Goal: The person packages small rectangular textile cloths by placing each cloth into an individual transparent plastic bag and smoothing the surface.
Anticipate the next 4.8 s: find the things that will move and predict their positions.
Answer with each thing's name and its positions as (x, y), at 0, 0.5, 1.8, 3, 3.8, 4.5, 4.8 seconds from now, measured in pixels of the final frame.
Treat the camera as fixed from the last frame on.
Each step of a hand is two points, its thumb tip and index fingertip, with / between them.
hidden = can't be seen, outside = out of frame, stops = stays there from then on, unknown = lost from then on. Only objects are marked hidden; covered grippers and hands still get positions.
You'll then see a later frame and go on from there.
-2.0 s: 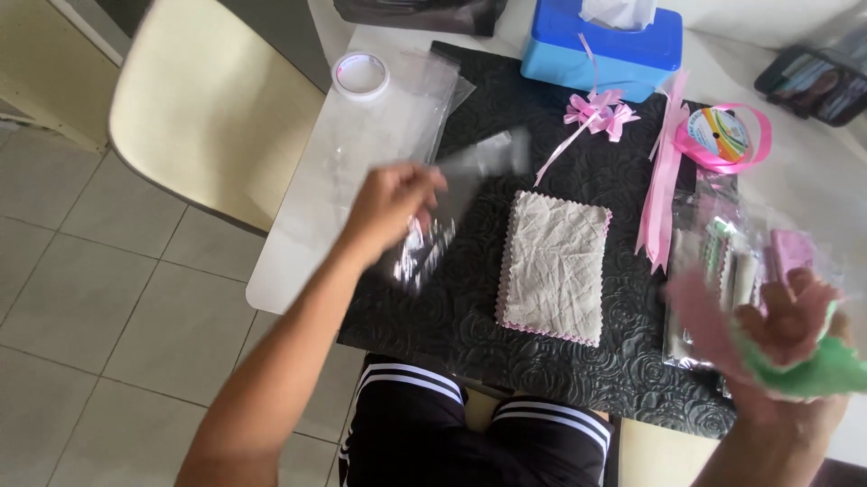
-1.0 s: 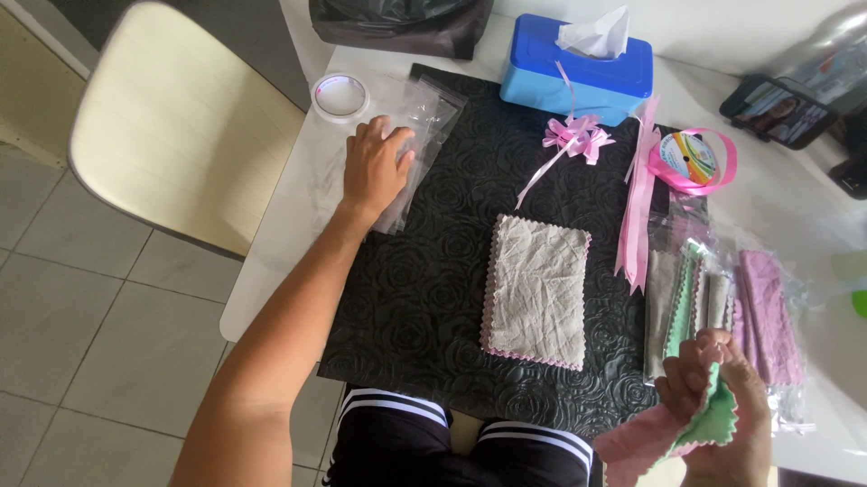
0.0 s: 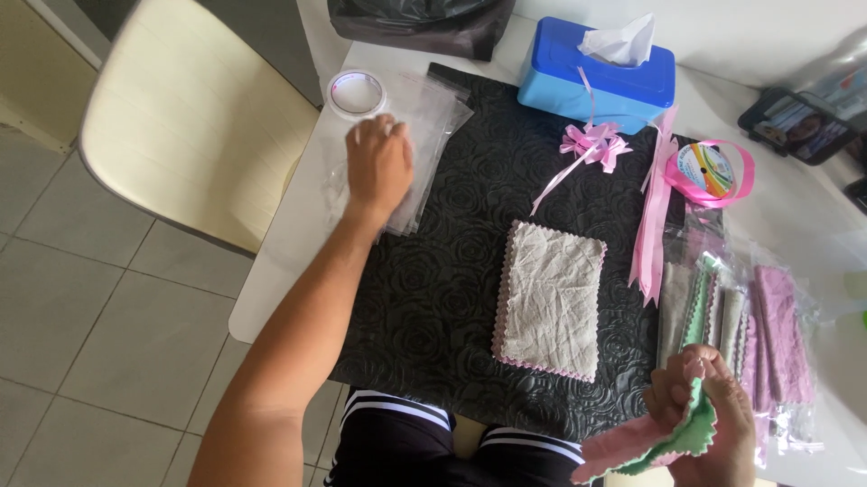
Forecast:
white tape roll: (356, 93) (346, 90) (381, 110) stops
green and pink cloth: (668, 432) (659, 432) (600, 348) (556, 311) (559, 294) stops
left hand: (400, 140)/(399, 128) (339, 114)/(347, 106) (610, 333)/(611, 299) (536, 257)/(524, 248) (573, 312)/(591, 277) (621, 336)/(626, 288) (629, 358)/(626, 292)
right hand: (699, 367)/(683, 378) (689, 368)/(675, 379) (643, 305)/(626, 302) (600, 275)/(603, 276) (599, 289)/(592, 256) (684, 322)/(691, 311) (775, 367)/(810, 357)

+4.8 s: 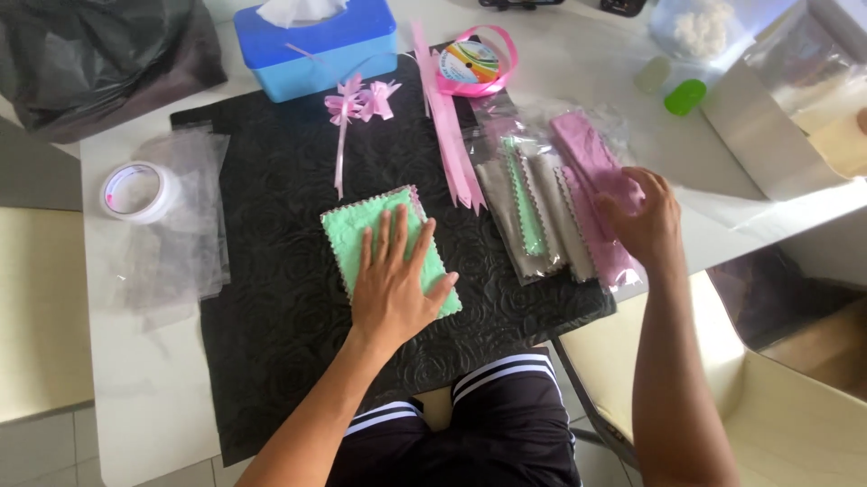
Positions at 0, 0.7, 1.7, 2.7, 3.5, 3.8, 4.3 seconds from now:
pink and grey cloth: (596, 169) (459, 244) (289, 294) (290, 303) (285, 305) (308, 301) (341, 300)
clear plastic bag: (597, 170) (455, 242) (299, 295) (303, 300) (299, 303) (312, 303) (296, 306)
left hand: (458, 276)/(429, 221) (453, 285)/(453, 236) (287, 282)/(299, 260) (296, 290)/(295, 264) (283, 289)/(283, 265) (296, 293)/(297, 265) (283, 288)/(295, 259)
right hand: (602, 199)/(621, 173) (513, 300)/(500, 282) (434, 325)/(445, 310) (467, 308)/(448, 295) (449, 315)/(433, 310) (431, 321)/(415, 304) (411, 313)/(412, 310)

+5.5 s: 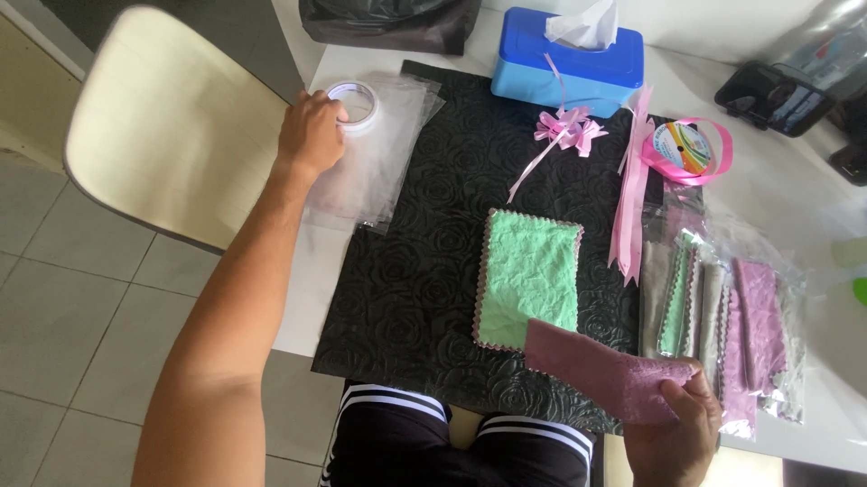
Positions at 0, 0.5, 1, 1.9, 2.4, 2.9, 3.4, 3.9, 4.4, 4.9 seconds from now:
pink and grey cloth: (612, 372) (608, 370) (604, 350) (526, 311) (533, 289) (528, 283) (531, 281) stops
pink and grey cloth: (760, 325) (760, 325) (760, 325) (760, 325) (760, 325) (760, 325) (760, 325) (760, 325) (759, 325) (678, 328)
clear plastic bag: (761, 325) (761, 325) (761, 325) (761, 325) (761, 325) (761, 325) (761, 325) (761, 325) (761, 325) (680, 321)
left hand: (331, 126)/(343, 120) (336, 115)/(342, 111) (511, 258)/(516, 240) (497, 265)/(497, 281) (503, 237)/(496, 240) (495, 234)/(489, 237) (506, 236)/(492, 219) (571, 288)/(576, 260) (607, 339)/(594, 267) (608, 334)/(598, 300)
right hand: (666, 391)/(666, 380) (656, 387)/(654, 383) (648, 350)/(640, 344) (572, 291)/(570, 293) (580, 250)/(580, 252) (577, 317)/(585, 293) (571, 336)/(585, 310) (590, 335)/(600, 328) (754, 352)/(769, 349) (696, 388)/(680, 382)

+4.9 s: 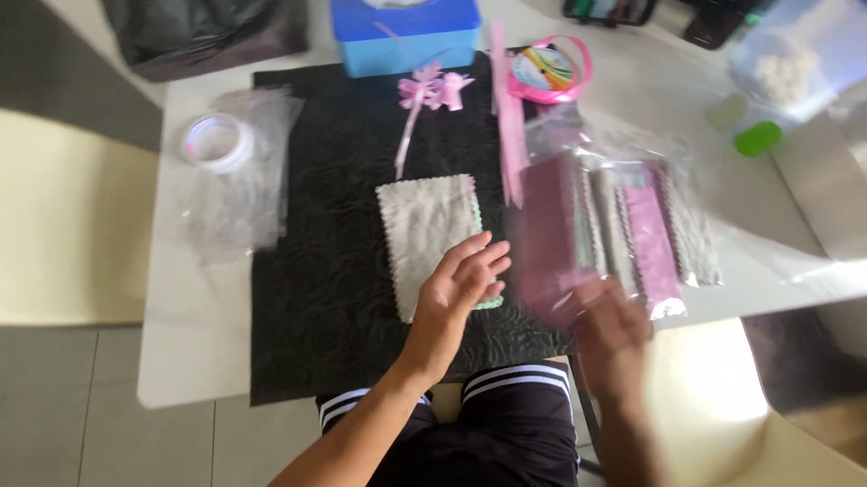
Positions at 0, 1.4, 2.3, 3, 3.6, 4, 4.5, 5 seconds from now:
pink and grey cloth: (553, 241) (387, 341) (380, 335) (392, 349) (512, 167) (503, 243) (501, 250) (494, 257)
clear plastic bag: (553, 234) (381, 331) (366, 332) (379, 347) (288, 251) (247, 175) (230, 177) (230, 177)
left hand: (480, 270)/(480, 241) (393, 348)/(393, 341) (384, 330)/(389, 314) (390, 344)/(400, 330) (301, 217)/(314, 222) (232, 132)/(224, 130) (213, 157)/(213, 167) (239, 160)/(223, 160)
right hand: (581, 289)/(571, 289) (452, 265)/(431, 254) (424, 282)/(395, 271) (422, 327)/(404, 321) (585, 158)/(576, 150) (568, 220)/(563, 219) (545, 235)/(540, 223) (536, 247)/(532, 232)

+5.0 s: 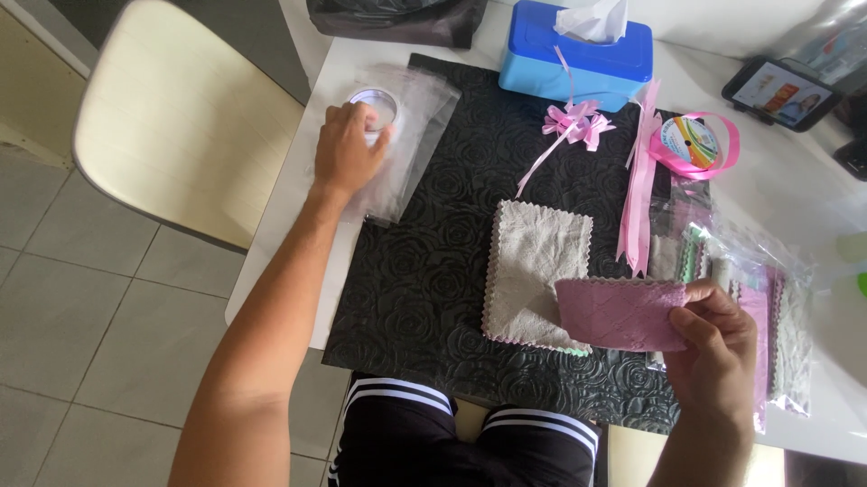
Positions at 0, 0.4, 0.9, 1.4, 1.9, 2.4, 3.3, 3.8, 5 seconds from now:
pink and grey cloth: (623, 314) (613, 318) (608, 321) (601, 323) (597, 312) (583, 331) (539, 305) (546, 273) (543, 276)
left hand: (384, 131)/(372, 126) (386, 131)/(373, 131) (359, 123)/(364, 120) (362, 128)/(365, 119) (519, 240)/(518, 231) (587, 321)/(582, 310) (514, 262)/(503, 253) (520, 231)/(504, 216) (552, 297)/(558, 248)
right hand: (674, 320)/(677, 305) (662, 323)/(658, 314) (657, 325)/(655, 316) (651, 328)/(649, 319) (636, 310)/(628, 307) (631, 290)/(632, 284) (581, 282)/(584, 282) (593, 251)/(594, 252) (559, 284)/(574, 251)

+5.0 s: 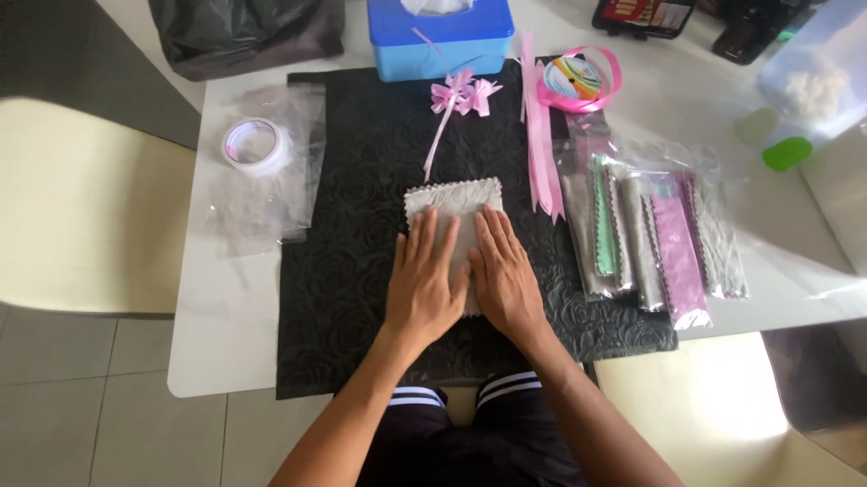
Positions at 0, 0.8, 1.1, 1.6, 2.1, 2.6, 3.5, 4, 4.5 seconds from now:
grey cloth with pink backing: (719, 237) (719, 237) (717, 233) (530, 290) (469, 331) (467, 343) (565, 240) (604, 324) (600, 328)
clear plastic bag: (721, 234) (721, 234) (717, 230) (527, 276) (478, 318) (468, 340) (402, 349) (313, 209) (292, 163)
left hand: (463, 264)/(454, 215) (481, 295)/(482, 273) (508, 325)/(515, 314) (491, 283)/(507, 256) (491, 340)/(495, 314) (481, 361)/(479, 349) (414, 337)/(426, 338) (302, 161)/(303, 186) (243, 131)/(249, 125)
right hand: (469, 248)/(476, 213) (694, 242)/(707, 229) (730, 248)/(721, 239) (574, 319)/(559, 324) (545, 271)/(529, 265) (486, 333)/(466, 324) (615, 191)/(606, 186) (611, 250)/(599, 252) (592, 265)/(585, 274)

